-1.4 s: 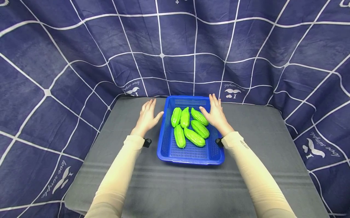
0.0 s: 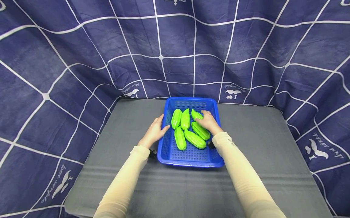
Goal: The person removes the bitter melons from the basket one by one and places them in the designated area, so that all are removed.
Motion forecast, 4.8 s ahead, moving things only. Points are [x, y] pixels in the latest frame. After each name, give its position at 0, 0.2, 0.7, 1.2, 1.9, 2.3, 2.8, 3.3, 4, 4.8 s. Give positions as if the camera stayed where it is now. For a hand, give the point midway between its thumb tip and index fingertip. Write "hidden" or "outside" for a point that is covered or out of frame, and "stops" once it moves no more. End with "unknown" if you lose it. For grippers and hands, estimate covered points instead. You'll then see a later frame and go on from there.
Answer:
green bitter melon: [198, 116] [198, 116] [198, 116] [197, 119] [199, 118] [200, 115] [206, 109] [216, 106] [231, 113] [229, 123]
right hand: [198, 115] [198, 116] [199, 116] [200, 119] [200, 119] [201, 116] [207, 110] [217, 107] [234, 113] [231, 123]

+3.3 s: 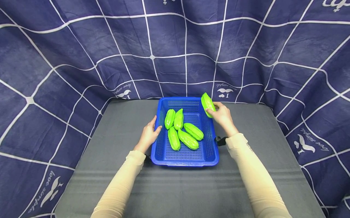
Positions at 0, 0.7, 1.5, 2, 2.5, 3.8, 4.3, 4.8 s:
green bitter melon: [208, 105] [223, 111] [222, 121] [222, 122] [224, 122] [229, 124] stops
right hand: [209, 106] [226, 112] [224, 122] [223, 123] [226, 120] [215, 102] [202, 105] [195, 115]

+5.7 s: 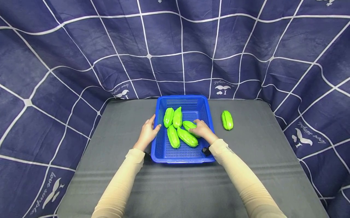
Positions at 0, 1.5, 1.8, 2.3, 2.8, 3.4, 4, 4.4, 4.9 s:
green bitter melon: [192, 128] [192, 127] [191, 125] [195, 115] [214, 106] [219, 116] [216, 120] stops
right hand: [191, 126] [193, 127] [193, 125] [197, 115] [217, 107] [222, 118] [217, 122] stops

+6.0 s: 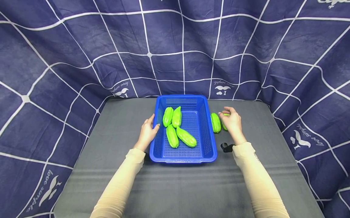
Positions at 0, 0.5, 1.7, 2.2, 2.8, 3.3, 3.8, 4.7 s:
green bitter melon: [186, 137] [186, 137] [186, 137] [186, 137] [187, 137] [186, 132] [188, 123] [209, 110]
right hand: [222, 110] [206, 110] [182, 129] [183, 136] [185, 137] [185, 132] [187, 123] [210, 109]

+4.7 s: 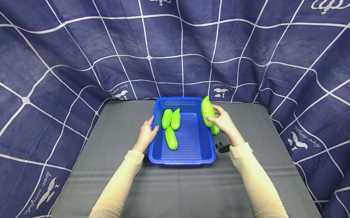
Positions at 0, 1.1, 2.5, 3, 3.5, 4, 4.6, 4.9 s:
green bitter melon: [208, 112] [233, 116] [235, 128] stops
right hand: [208, 111] [236, 115] [238, 128] [235, 128] [237, 127] [236, 117] [221, 110] [207, 111]

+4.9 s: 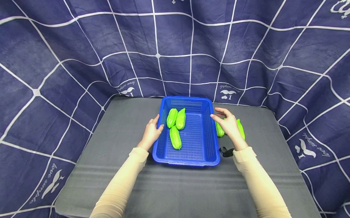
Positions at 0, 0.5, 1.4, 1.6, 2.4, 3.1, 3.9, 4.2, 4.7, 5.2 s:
green bitter melon: [175, 137] [175, 137] [175, 137] [175, 137] [176, 138] [177, 137] [182, 128] [187, 120] [197, 115] [210, 112]
right hand: [214, 112] [191, 115] [176, 126] [175, 129] [173, 139] [175, 140] [181, 129] [187, 121] [198, 116] [211, 114]

